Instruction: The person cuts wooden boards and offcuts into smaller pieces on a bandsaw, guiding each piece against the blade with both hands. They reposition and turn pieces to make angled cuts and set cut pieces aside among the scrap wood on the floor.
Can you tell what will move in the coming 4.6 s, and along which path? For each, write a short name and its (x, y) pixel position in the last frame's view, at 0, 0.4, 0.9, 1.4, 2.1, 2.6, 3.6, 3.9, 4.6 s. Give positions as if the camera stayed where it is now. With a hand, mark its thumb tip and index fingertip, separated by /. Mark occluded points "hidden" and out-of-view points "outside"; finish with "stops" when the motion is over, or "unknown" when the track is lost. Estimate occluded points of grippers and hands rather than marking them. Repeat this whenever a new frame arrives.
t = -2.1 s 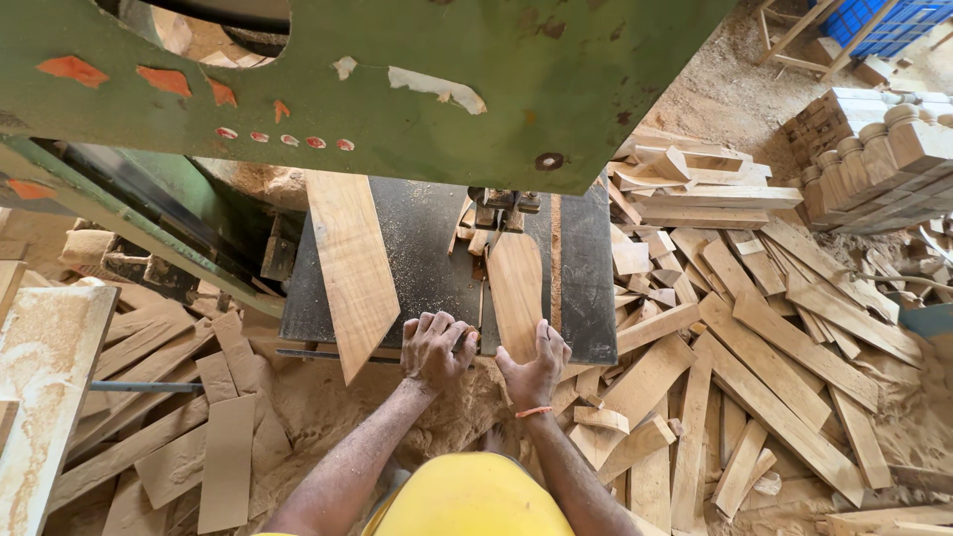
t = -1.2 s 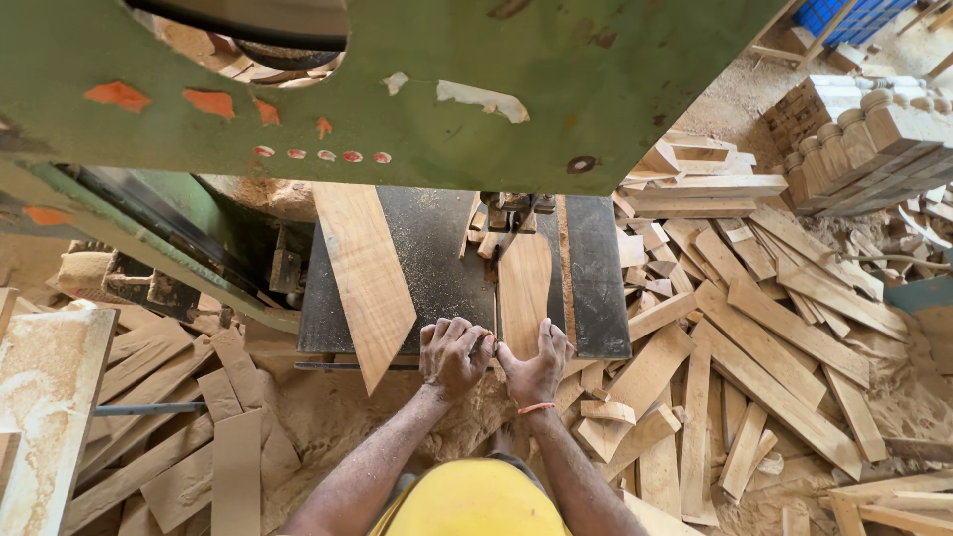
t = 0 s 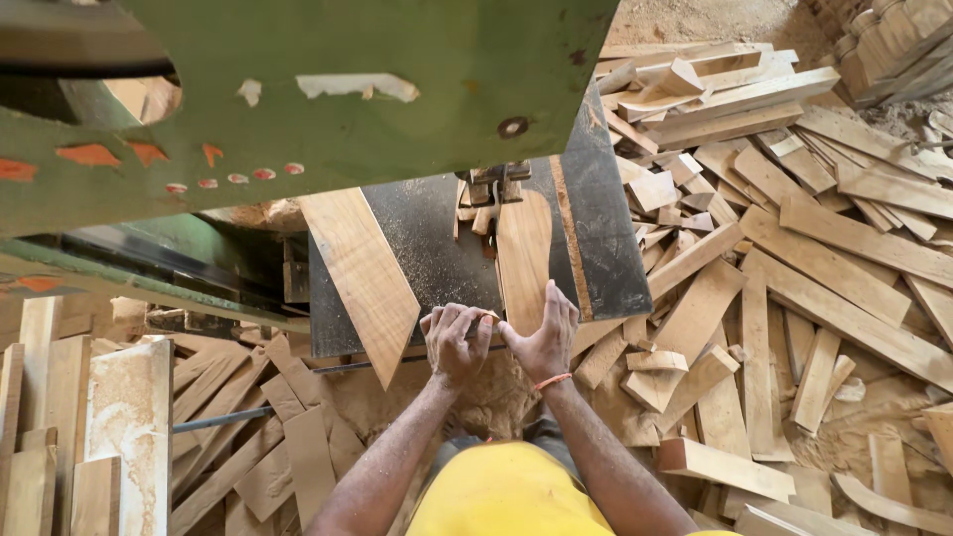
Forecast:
rounded wooden piece: (524, 262) (523, 267) (524, 266) (524, 258) (521, 248) (518, 242) (515, 232) stops
small wood sliver: (487, 316) (490, 322) (491, 322) (493, 317) (481, 318) (456, 308) (471, 348) (475, 341) (485, 328)
left hand: (488, 318)/(487, 316) (488, 321)/(488, 319) (492, 322)/(490, 318) (490, 322)/(486, 317) (479, 324)/(477, 319) (454, 313)/(454, 312) (468, 350)/(468, 347) (471, 346)/(472, 343) (478, 331)/(478, 329)
right hand: (503, 325)/(552, 280) (504, 332)/(551, 289) (503, 333)/(549, 292) (497, 319)/(549, 280) (499, 304)/(545, 265) (497, 295)/(542, 255) (495, 272)/(539, 234) (500, 272)/(539, 235) (496, 253)/(539, 215)

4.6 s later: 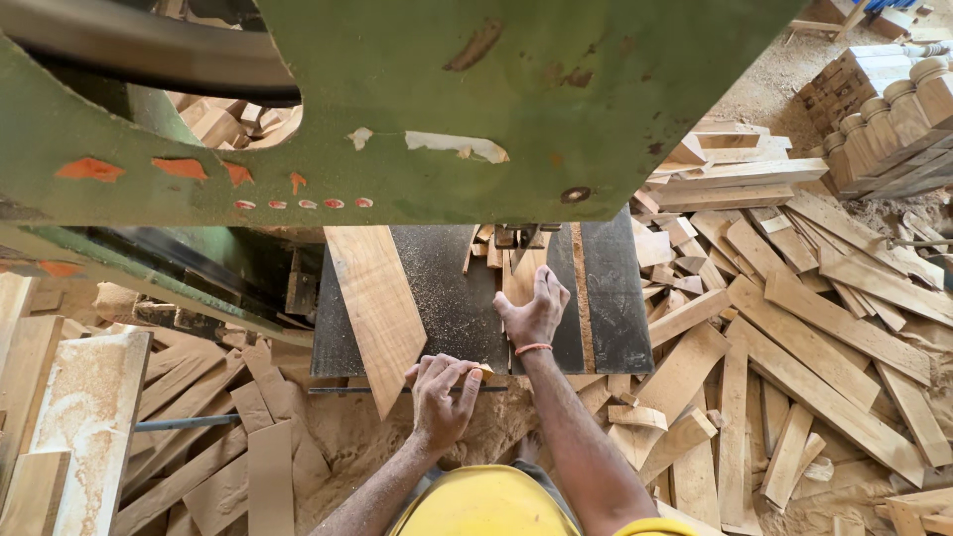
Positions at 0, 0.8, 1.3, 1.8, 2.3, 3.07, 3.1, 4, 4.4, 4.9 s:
rounded wooden piece: (524, 271) (525, 268) (526, 266) (528, 262) (530, 257) (533, 244) (533, 244) (586, 274) (605, 331) (486, 328)
small wood sliver: (484, 369) (480, 401) (491, 391) (481, 391) (478, 385) (466, 390) (465, 392) (465, 355) hidden hidden
left hand: (477, 372)/(476, 369) (475, 404)/(471, 399) (486, 394)/(482, 393) (474, 393)/(471, 391) (473, 388)/(471, 385) (461, 393)/(460, 391) (460, 393)/(460, 392) (459, 346)/(462, 354) (502, 345)/(503, 331) (472, 355)/(461, 316)
right hand: (501, 293)/(547, 263) (526, 218)/(534, 201) (519, 229)/(530, 203) (524, 236)/(534, 213) (520, 219)/(531, 198) (499, 178)/(514, 157) (498, 176)/(513, 154) (558, 243)/(581, 208) (575, 318)/(621, 287) (499, 344)/(511, 314)

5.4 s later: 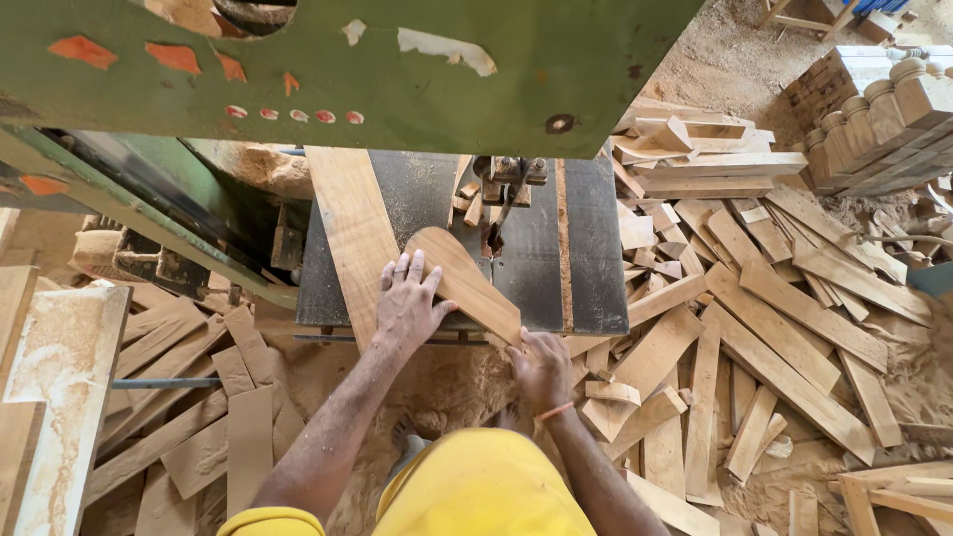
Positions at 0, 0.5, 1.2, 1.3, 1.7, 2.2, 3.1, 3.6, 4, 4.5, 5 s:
rounded wooden piece: (463, 283) (455, 233) (456, 226) (456, 227) (458, 228) (461, 223) (470, 209) (475, 209) stops
left hand: (457, 306)/(434, 264) (457, 256)/(427, 213) (458, 249)/(429, 207) (458, 249)/(429, 206) (458, 245)/(430, 203) (458, 238)/(431, 195) (466, 224)/(443, 182) (468, 217)/(445, 186) (469, 211)/(448, 158) (470, 207)/(457, 140) (470, 173)/(470, 129)
right hand: (506, 353)/(520, 333) (499, 286)/(514, 271) (500, 280)/(515, 267) (500, 280)/(514, 266) (500, 277)/(514, 265) (497, 271)/(512, 265) (500, 263)/(512, 264) (495, 261)/(511, 262) (516, 294)/(525, 289) (521, 303)/(528, 306) (519, 304)/(526, 307)

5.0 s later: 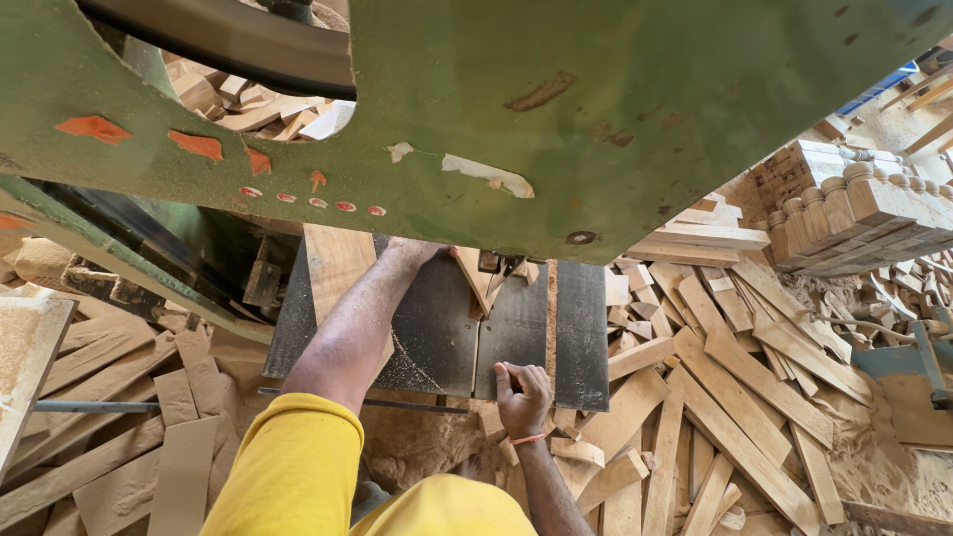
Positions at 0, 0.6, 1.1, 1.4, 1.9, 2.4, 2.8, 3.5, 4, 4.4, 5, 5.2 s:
rounded wooden piece: (469, 266) (473, 258) (473, 259) (468, 250) (420, 318) (427, 501) outside hidden hidden hidden hidden hidden
wooden board with angled end: (340, 275) (340, 275) (340, 275) (340, 275) (340, 275) (340, 275) (340, 275) (340, 275) (340, 275) (340, 275) (386, 319) (430, 354)
left hand: (462, 229)/(467, 187) (474, 186)/(478, 170) (487, 212)/(496, 193) (475, 238)/(488, 235) (424, 355)/(443, 333) outside outside outside (422, 531)/(435, 502) (384, 430)/(351, 400) (418, 426)/(399, 415) (434, 451)/(433, 436)
right hand: (497, 365)/(504, 369) (500, 363)/(507, 379) (508, 364)/(517, 382) (500, 353)/(512, 370) (486, 372)/(493, 378) outside outside outside outside (512, 510)/(519, 505) (448, 409)/(443, 400) (481, 427)/(475, 422)

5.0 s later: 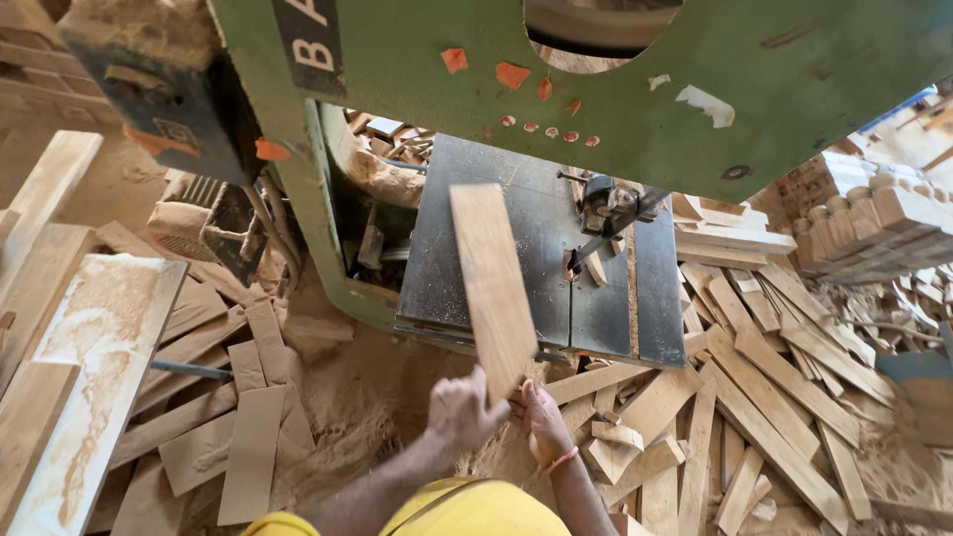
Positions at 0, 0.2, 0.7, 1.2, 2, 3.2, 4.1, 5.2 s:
wooden board with angled end: (493, 290) (528, 327) (580, 355) (588, 339) (590, 332) (593, 338) (590, 324) (592, 321)
left hand: (497, 401)/(478, 391) (522, 421)/(519, 408) (519, 305)/(504, 263) (523, 301)/(505, 262) (523, 298)/(501, 263) (526, 310)/(507, 272) (528, 293)/(511, 256) (527, 290)/(506, 256)
right hand: (524, 386)/(515, 380) (553, 405)/(544, 403) (572, 453)/(624, 415) (575, 438)/(632, 401) (586, 429)/(636, 388) (588, 443)/(639, 403) (586, 425)/(639, 387) (590, 417)/(638, 377)

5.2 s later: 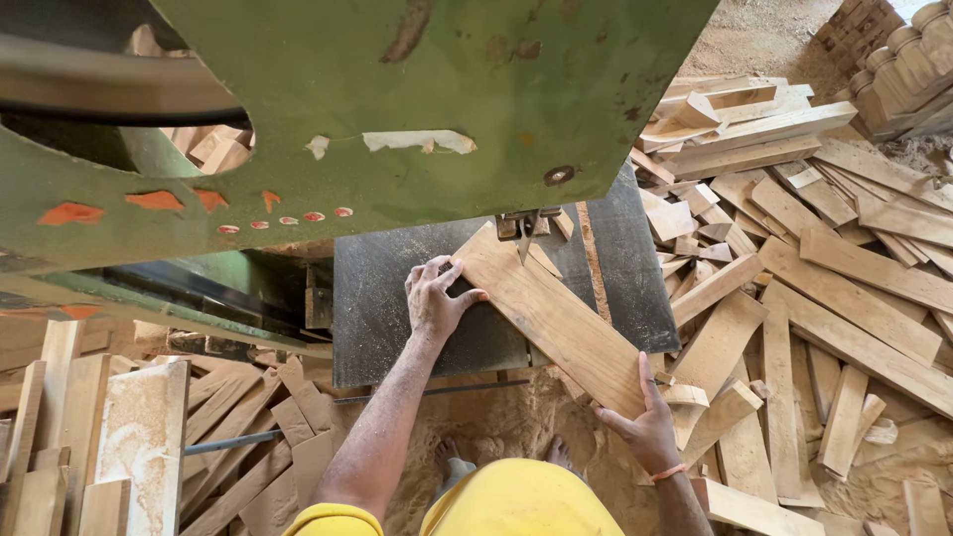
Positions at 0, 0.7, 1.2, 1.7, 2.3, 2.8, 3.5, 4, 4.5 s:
wooden board with angled end: (554, 319) (555, 314) (548, 302) (545, 296) (548, 293) (540, 279) (543, 260) (546, 262) (534, 244)
left hand: (490, 295)/(459, 263) (488, 290)/(455, 258) (485, 279)/(453, 248) (486, 276)/(452, 247) (493, 283)/(453, 257) (488, 267)/(447, 244) (489, 259)/(447, 238) (493, 265)/(450, 251) (482, 250)/(438, 235)
right hand: (598, 413)/(645, 352) (598, 400)/(645, 338) (596, 385)/(641, 321) (590, 371)/(627, 315) (606, 368)/(626, 313) (600, 348)/(617, 290) (612, 322)/(618, 266) (623, 320)/(624, 261) (610, 290)/(604, 233)

